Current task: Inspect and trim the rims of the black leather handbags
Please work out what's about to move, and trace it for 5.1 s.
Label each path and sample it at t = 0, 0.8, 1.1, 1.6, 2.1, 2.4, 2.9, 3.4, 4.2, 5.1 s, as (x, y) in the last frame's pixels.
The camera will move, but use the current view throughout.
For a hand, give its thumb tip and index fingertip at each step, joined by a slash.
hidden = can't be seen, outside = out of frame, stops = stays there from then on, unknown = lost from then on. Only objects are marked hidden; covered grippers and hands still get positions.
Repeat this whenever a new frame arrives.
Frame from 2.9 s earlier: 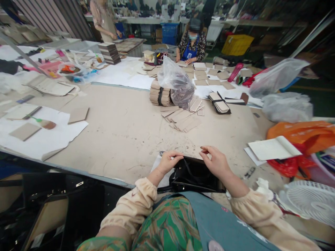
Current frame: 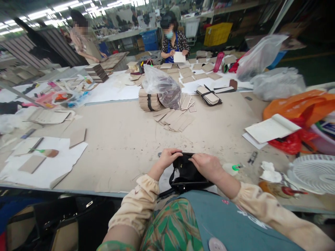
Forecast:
black leather handbag: (189, 173) (185, 171) stops
left hand: (181, 154)/(183, 153) (172, 156)/(174, 150) (172, 157)/(175, 156) (171, 159)/(173, 158) (171, 156)/(173, 155) (172, 156)/(173, 156) (171, 156)/(172, 153) (171, 156)/(171, 155) (174, 153)/(175, 152) (177, 151)/(177, 151)
right hand: (191, 159)/(195, 161) (182, 157)/(185, 157) (182, 161)/(185, 161) (177, 156)/(172, 154) (182, 159)/(186, 161) (175, 165)/(175, 157) (179, 155)/(182, 157) (179, 154)/(184, 156) (183, 153)/(189, 155) (185, 149)/(189, 150)

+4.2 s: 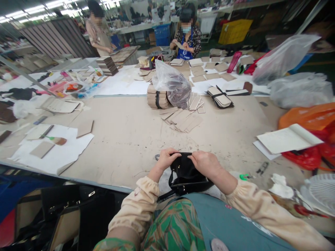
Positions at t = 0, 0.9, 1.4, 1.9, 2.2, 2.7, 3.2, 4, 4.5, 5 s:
black leather handbag: (189, 174) (190, 174) (190, 174) (192, 174) (192, 175) (192, 174) (196, 172) (198, 173) stops
left hand: (180, 155)/(181, 154) (183, 153)/(183, 153) (184, 153)/(183, 154) (186, 152)/(186, 153) (187, 153)/(187, 154) (187, 154)/(187, 155) (194, 150)/(192, 152) (192, 148)/(192, 145) (191, 148)/(189, 148) (190, 142)/(187, 145)
right hand: (190, 156)/(195, 158) (192, 152)/(196, 154) (192, 152)/(196, 154) (197, 154)/(201, 155) (198, 154)/(203, 154) (198, 153)/(202, 153) (203, 149)/(205, 150) (205, 147)/(206, 148) (204, 149)/(205, 149) (203, 149)/(204, 149)

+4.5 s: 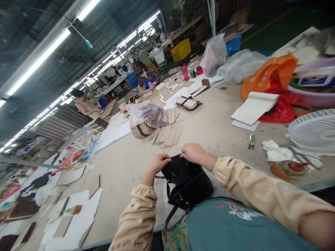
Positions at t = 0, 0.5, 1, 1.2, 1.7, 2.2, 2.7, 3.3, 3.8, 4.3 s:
black leather handbag: (187, 181) (187, 181) (187, 184) (187, 184) (186, 183) (185, 184) (180, 184) (175, 187) (176, 178) (177, 176)
left hand: (171, 161)/(171, 161) (167, 156)/(169, 159) (178, 159)/(181, 158) (179, 161)/(181, 160) (179, 160)/(182, 160) (181, 160)/(183, 160) (173, 159)/(173, 162) (160, 166)/(161, 168) (162, 164)/(162, 166) (165, 161)/(165, 166)
right hand: (181, 156)/(184, 154) (180, 156)/(184, 155) (180, 157)/(183, 157) (184, 158)/(182, 155) (186, 158)/(183, 152) (186, 158)/(187, 156) (188, 169)/(188, 152) (190, 190)/(187, 180) (190, 214)/(182, 182) (193, 205)/(184, 178)

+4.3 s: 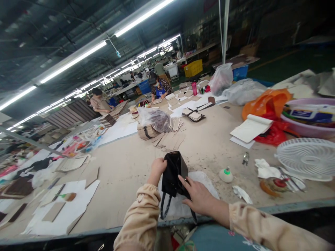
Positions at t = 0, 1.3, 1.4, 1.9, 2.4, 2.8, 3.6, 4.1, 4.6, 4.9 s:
black leather handbag: (175, 175) (179, 174) (179, 174) (181, 175) (180, 173) (179, 173) (178, 170) (177, 168) (180, 169) (180, 169)
left hand: (166, 161)/(165, 165) (170, 180)/(172, 189) (174, 182)/(173, 192) (186, 166)/(188, 163) (179, 163)/(177, 165) (179, 162)/(179, 164) (179, 160)/(179, 161) (179, 158)/(180, 159) (186, 159)/(186, 160) (186, 159)/(189, 162)
right hand: (186, 201)/(181, 176) (191, 164)/(186, 157) (191, 164)/(186, 158) (191, 164)/(186, 158) (189, 163)/(186, 157) (187, 161)/(185, 159) (188, 159)/(186, 155) (188, 157)/(186, 155) (189, 159)/(186, 151) (190, 159)/(186, 153)

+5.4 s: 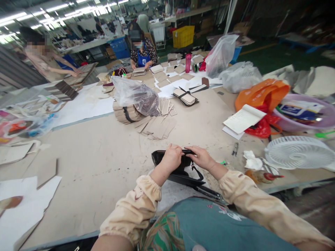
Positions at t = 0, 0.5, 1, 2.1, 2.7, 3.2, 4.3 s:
left hand: (183, 153)/(182, 155) (181, 152)/(181, 154) (181, 153)/(179, 154) (178, 152)/(175, 153) (177, 153)/(174, 154) (173, 152)/(170, 153) (174, 149)/(171, 150)

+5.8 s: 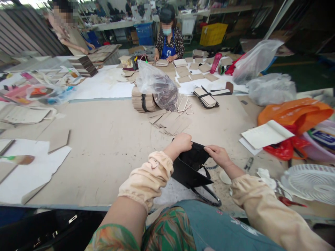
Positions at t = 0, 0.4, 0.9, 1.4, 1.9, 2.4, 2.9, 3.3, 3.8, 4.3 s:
black leather handbag: (190, 165) (191, 161) (192, 163) (190, 163) (186, 170) (183, 176) (183, 178) (184, 177) (183, 173) (183, 173)
left hand: (192, 143)/(188, 142) (192, 139)/(188, 138) (193, 140)/(189, 138) (193, 141)/(189, 140) (189, 153)/(185, 153) (185, 160)/(182, 160) (185, 161)/(182, 160) (184, 161)/(180, 160) (178, 155)/(174, 155) (179, 153)/(175, 153)
right hand: (205, 149)/(203, 149) (199, 154)/(203, 141) (202, 146)/(203, 150) (204, 146)/(206, 153) (202, 161)/(206, 167) (195, 167)/(200, 168) (194, 167)/(198, 169) (188, 161)/(190, 165) (190, 158)/(194, 163) (190, 158)/(195, 163)

